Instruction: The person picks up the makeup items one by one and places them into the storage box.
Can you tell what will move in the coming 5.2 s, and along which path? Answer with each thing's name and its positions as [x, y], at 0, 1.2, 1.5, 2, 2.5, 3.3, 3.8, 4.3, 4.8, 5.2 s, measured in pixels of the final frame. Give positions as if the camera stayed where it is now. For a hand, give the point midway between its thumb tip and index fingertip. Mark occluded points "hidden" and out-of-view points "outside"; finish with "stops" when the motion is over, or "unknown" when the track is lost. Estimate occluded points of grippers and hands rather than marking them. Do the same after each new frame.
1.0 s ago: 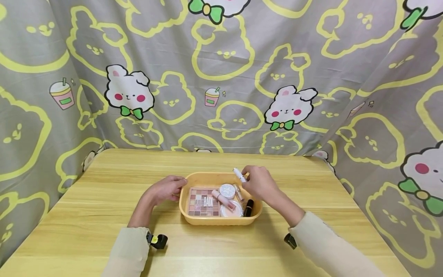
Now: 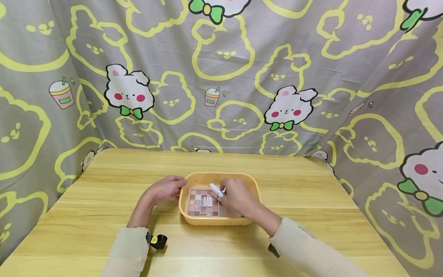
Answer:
white cosmetic tube: [221, 195] [214, 205] stops
right hand: [219, 197] [214, 206] [214, 208] [215, 207] [214, 208] [213, 198] [230, 179] [256, 167] [258, 176] [256, 180]

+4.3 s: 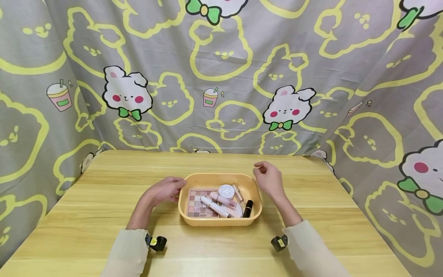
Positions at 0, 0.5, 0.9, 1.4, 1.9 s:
right hand: [255, 168] [257, 176] [255, 180] stops

